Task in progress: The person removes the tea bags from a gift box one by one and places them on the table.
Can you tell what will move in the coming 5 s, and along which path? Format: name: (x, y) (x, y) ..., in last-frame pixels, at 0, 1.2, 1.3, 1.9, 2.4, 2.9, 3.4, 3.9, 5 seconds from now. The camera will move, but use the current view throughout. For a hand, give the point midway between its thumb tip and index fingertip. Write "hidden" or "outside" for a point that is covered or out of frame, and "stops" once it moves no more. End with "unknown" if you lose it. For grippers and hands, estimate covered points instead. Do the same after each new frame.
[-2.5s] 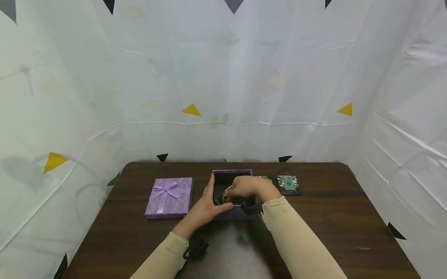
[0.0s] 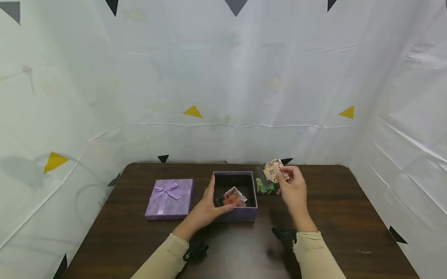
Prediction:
beige tea bag: (272, 171) (318, 185) stops
right hand: (278, 170) (321, 182) (322, 183) (320, 187) (315, 186) (316, 185) (322, 180) (325, 170) (254, 170)

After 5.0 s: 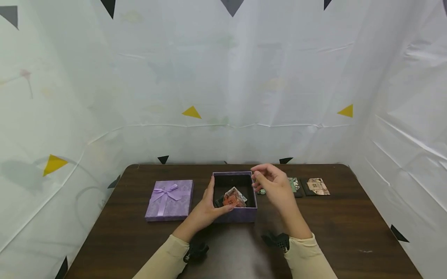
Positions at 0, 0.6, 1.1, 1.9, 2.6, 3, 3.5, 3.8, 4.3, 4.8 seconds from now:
red tea bag: (231, 200) (231, 200) (231, 200) (228, 200) (225, 199) (223, 199) (228, 179) (238, 181) (274, 179) (272, 200)
right hand: (253, 170) (232, 175) (229, 178) (224, 189) (223, 200) (224, 192) (231, 178) (242, 178) (274, 177) (276, 193)

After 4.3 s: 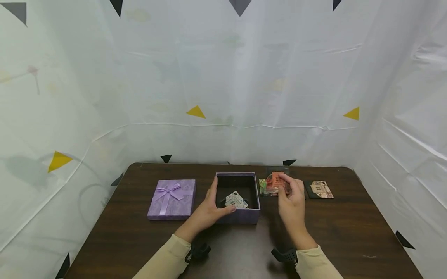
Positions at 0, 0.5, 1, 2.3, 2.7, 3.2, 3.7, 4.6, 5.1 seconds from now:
red tea bag: (278, 181) (276, 202) (273, 209) (273, 212) (274, 212) (280, 213) stops
right hand: (277, 178) (279, 195) (273, 205) (273, 205) (278, 203) (280, 198) (260, 188) (236, 181) (236, 181)

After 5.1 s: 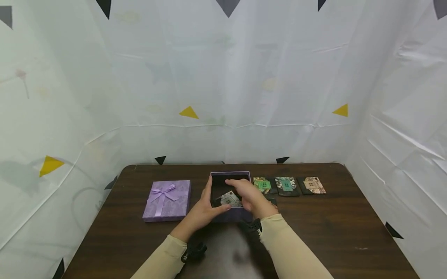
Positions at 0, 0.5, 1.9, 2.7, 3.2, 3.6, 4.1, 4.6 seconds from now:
white tea bag: (230, 200) (230, 200) (226, 197) (228, 185) (250, 190) (271, 201) (294, 207) (291, 212)
right hand: (231, 180) (228, 182) (224, 190) (226, 181) (249, 183) (272, 195) (295, 200) (292, 205)

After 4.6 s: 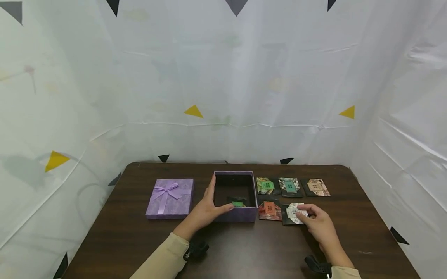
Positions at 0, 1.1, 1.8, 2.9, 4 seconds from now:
right hand: (295, 207) (296, 205) (304, 202) (246, 192) (230, 189)

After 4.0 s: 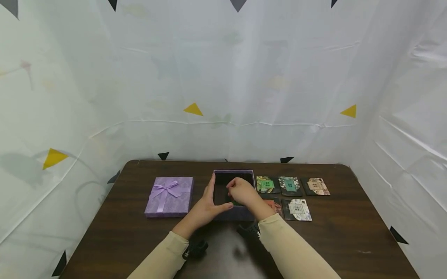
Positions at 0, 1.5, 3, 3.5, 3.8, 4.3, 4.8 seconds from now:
green tea bag: hidden (226, 196) (225, 187) (255, 174) (275, 174) (309, 184) (324, 207)
right hand: (230, 187) (231, 189) (228, 177) (259, 172) (276, 177) (307, 189) (332, 198)

